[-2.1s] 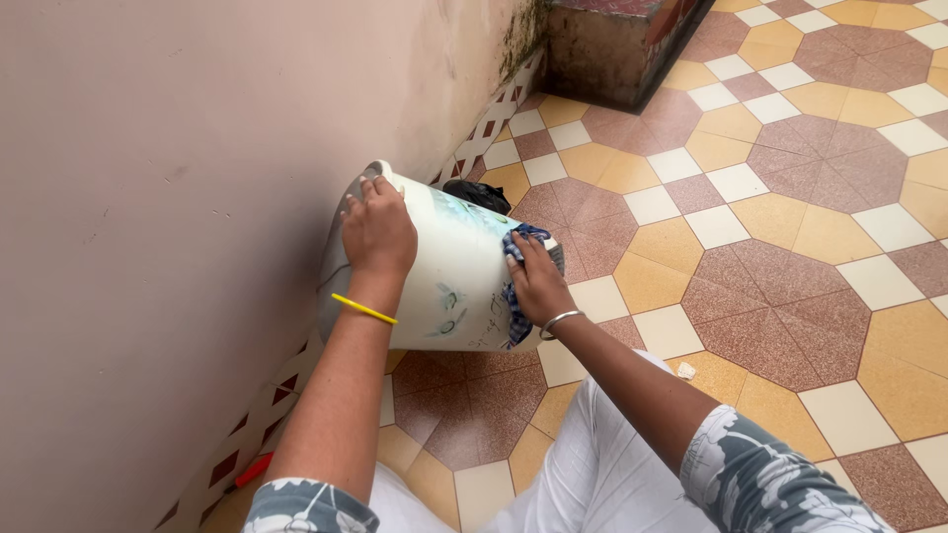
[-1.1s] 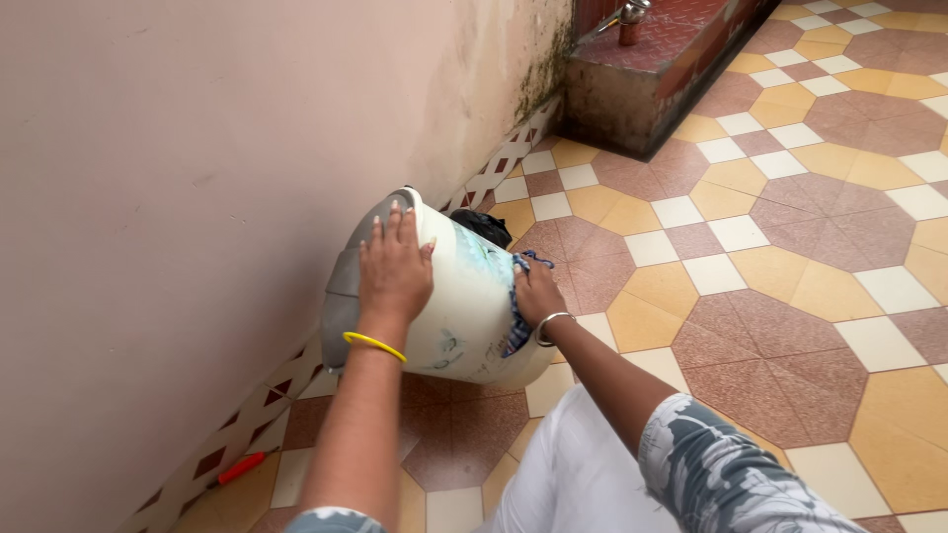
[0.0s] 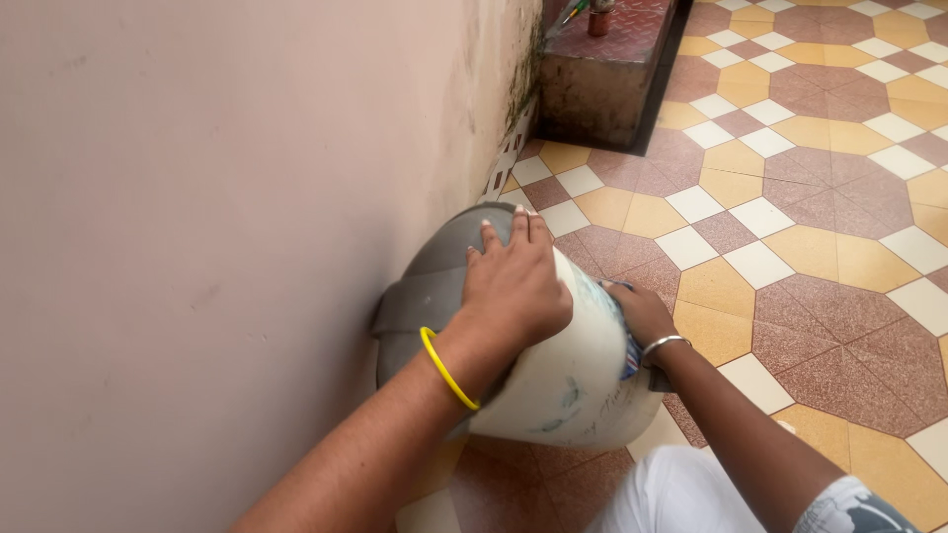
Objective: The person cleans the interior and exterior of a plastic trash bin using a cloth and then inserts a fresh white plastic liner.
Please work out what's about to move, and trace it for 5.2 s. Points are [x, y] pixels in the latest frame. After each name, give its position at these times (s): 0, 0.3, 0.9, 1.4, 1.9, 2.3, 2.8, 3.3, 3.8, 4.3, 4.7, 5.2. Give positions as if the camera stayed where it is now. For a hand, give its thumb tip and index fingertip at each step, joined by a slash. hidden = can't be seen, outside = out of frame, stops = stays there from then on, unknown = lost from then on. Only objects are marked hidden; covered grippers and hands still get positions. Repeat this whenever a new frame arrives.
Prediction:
cream pedal trash bin with grey lid: [518, 333] [520, 345] [501, 380] [474, 389] [485, 395] [488, 423] [499, 399] [502, 395] [498, 402] [497, 406] [493, 415] [498, 422]
blue checkered cloth: [627, 329] [630, 336] [584, 355] [553, 358] [607, 369] [576, 367] [587, 384] [613, 365] [629, 364] [616, 336] [603, 385] [621, 356]
left hand: [554, 279]/[529, 211] [570, 291]/[555, 236] [545, 319]/[525, 254] [539, 335]/[518, 270] [540, 330]/[511, 266] [547, 333]/[496, 280] [555, 269]/[510, 256] [554, 277]/[515, 247] [541, 284]/[524, 268] [548, 281]/[512, 258] [587, 277]/[507, 245] [562, 308]/[510, 261]
right hand: [610, 285]/[604, 304] [621, 288]/[615, 297] [588, 322]/[586, 306] [554, 319]/[547, 294] [604, 317]/[592, 306] [568, 320]/[552, 301] [586, 314]/[565, 289] [605, 315]/[590, 292] [625, 325]/[616, 307] [609, 302]/[591, 288] [561, 293]/[537, 293] [569, 285]/[552, 287]

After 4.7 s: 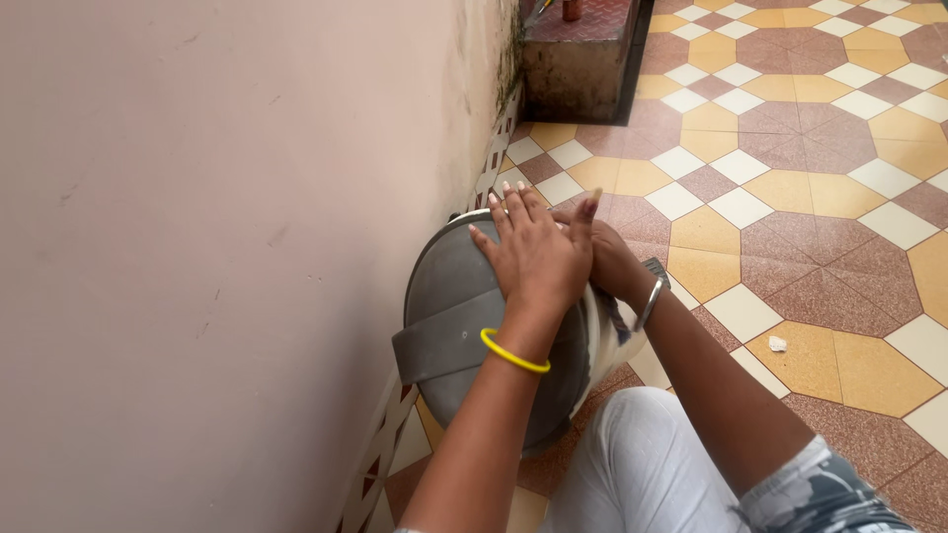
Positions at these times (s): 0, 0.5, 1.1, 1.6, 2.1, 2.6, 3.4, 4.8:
cream pedal trash bin with grey lid: [518, 326] [523, 330] [524, 324] [523, 311] [522, 316] [522, 327] [539, 299] [510, 346]
blue checkered cloth: [607, 303] [621, 285] [607, 275] [621, 304] [621, 325] [625, 332] [634, 262] [563, 285]
left hand: [587, 199]/[519, 186] [569, 228]/[523, 198] [569, 234]/[544, 215] [557, 203]/[542, 197] [552, 210]/[534, 205] [553, 240]/[547, 225] [442, 324]/[433, 312] [448, 330]/[409, 275]
right hand: [566, 229]/[544, 234] [571, 228]/[556, 234] [605, 253]/[595, 238] [630, 273]/[612, 272] [637, 291]/[630, 283] [636, 293]/[627, 289] [627, 216]/[633, 210] [536, 262]/[523, 243]

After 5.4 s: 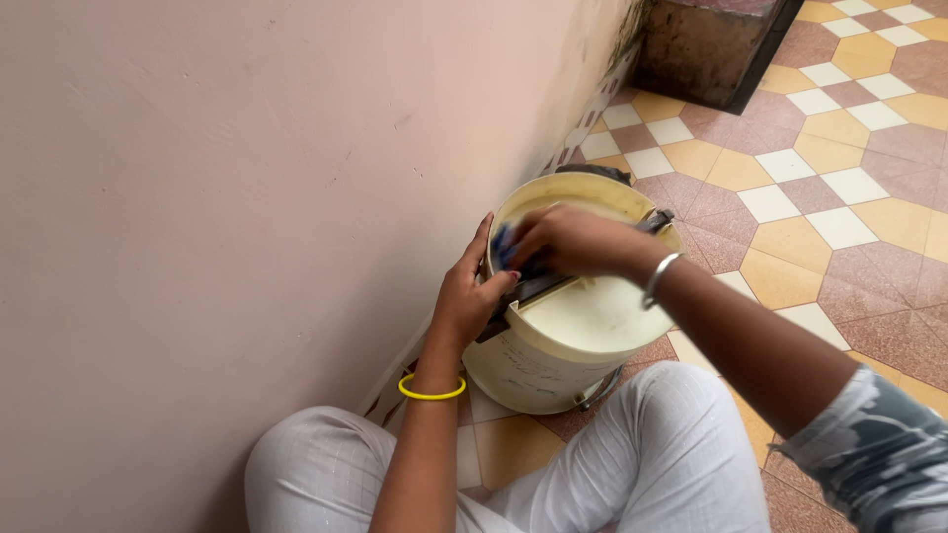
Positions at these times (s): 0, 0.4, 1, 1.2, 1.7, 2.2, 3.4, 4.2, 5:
blue checkered cloth: [514, 252] [544, 239] [502, 262] [558, 226] [541, 224] [556, 207] [608, 245] [555, 292] [593, 283]
left hand: [510, 278]/[488, 211] [511, 279]/[488, 213] [488, 262]/[480, 224] [484, 264]/[475, 226] [477, 266]/[470, 228] [473, 267]/[465, 231] [503, 274]/[464, 236] [524, 258]/[459, 220] [509, 260]/[471, 222]
right hand: [545, 257]/[508, 263] [562, 248]/[541, 243] [523, 260]/[494, 272] [579, 224]/[561, 236] [564, 231]/[534, 232] [567, 227]/[554, 220] [595, 248]/[589, 231] [572, 332]/[541, 320] [612, 280]/[583, 286]

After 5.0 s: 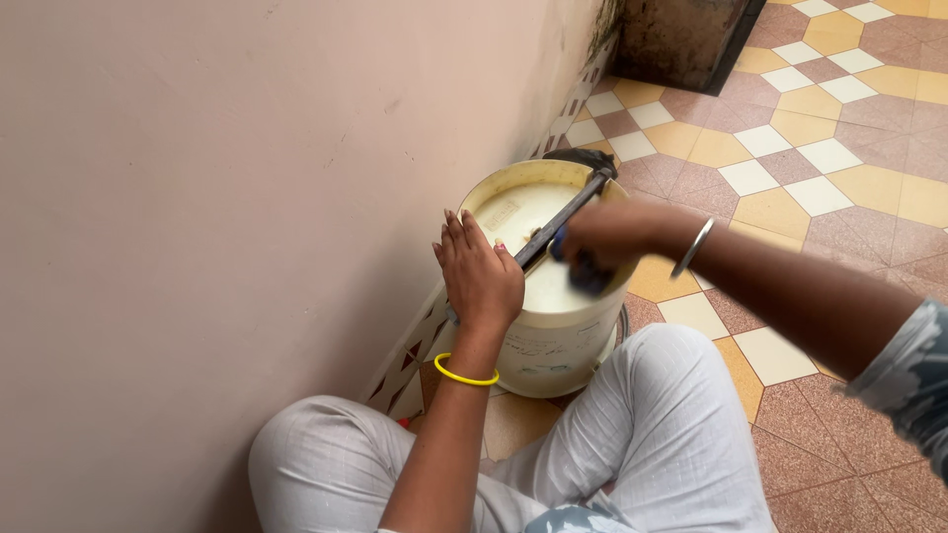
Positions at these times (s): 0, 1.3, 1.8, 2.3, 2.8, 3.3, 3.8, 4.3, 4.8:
right hand: [598, 256]/[572, 265] [605, 245]/[569, 255] [591, 263]/[558, 267] [588, 261]/[548, 276] [591, 263]/[556, 274] [591, 255]/[554, 268] [592, 258]/[552, 267] [595, 248]/[557, 255] [592, 255]/[564, 238]

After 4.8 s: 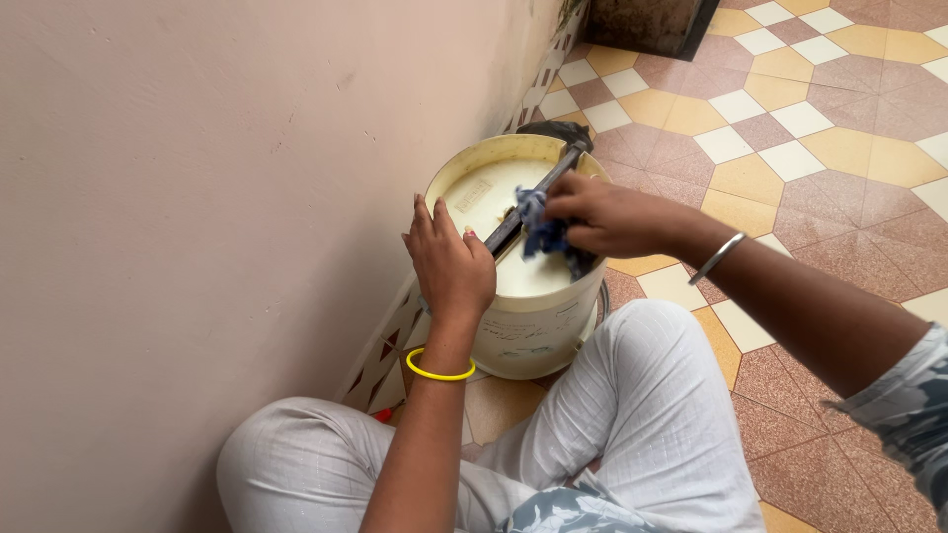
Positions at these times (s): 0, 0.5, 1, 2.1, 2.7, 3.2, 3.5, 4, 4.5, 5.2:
blue checkered cloth: [545, 228] [523, 253] [526, 260] [551, 243] [525, 261] [514, 272] [559, 239] [562, 240] [554, 243] [512, 280]
right hand: [571, 235]/[541, 218] [558, 261]/[522, 255] [548, 259]/[515, 240] [579, 235]/[546, 236] [549, 268]/[525, 260] [536, 277]/[519, 272] [577, 235]/[565, 234] [574, 242]/[561, 238] [566, 233]/[553, 233] [522, 289]/[496, 286]

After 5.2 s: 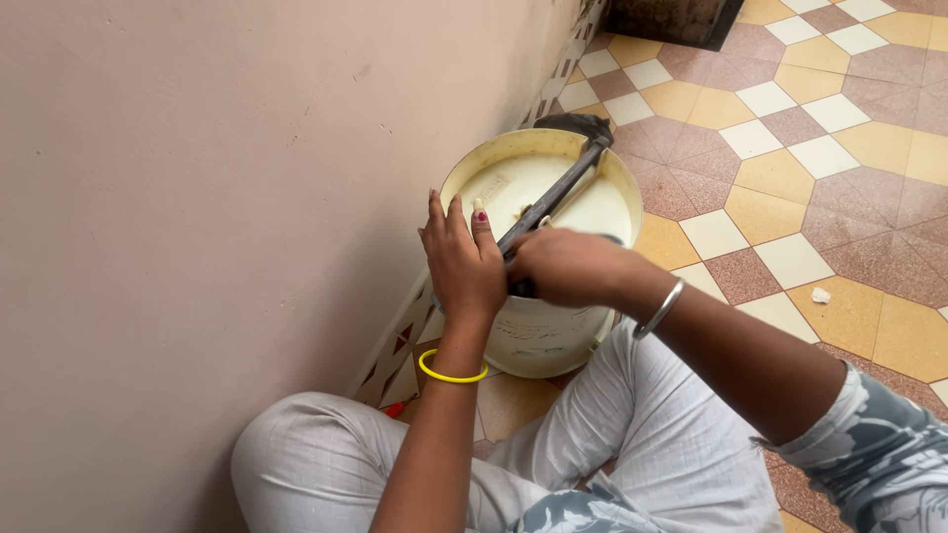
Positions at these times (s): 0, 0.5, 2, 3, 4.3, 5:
blue checkered cloth: [524, 278] [521, 279] [523, 238] [505, 194] [504, 209] [473, 222]
left hand: [476, 213]/[455, 196] [480, 214]/[456, 199] [469, 218]/[453, 196] [456, 230]/[441, 207] stops
right hand: [534, 288]/[508, 284] [543, 282]/[530, 274] [535, 250]/[516, 242] [520, 213]/[531, 208] [508, 204]/[526, 199] [487, 226]/[483, 235]

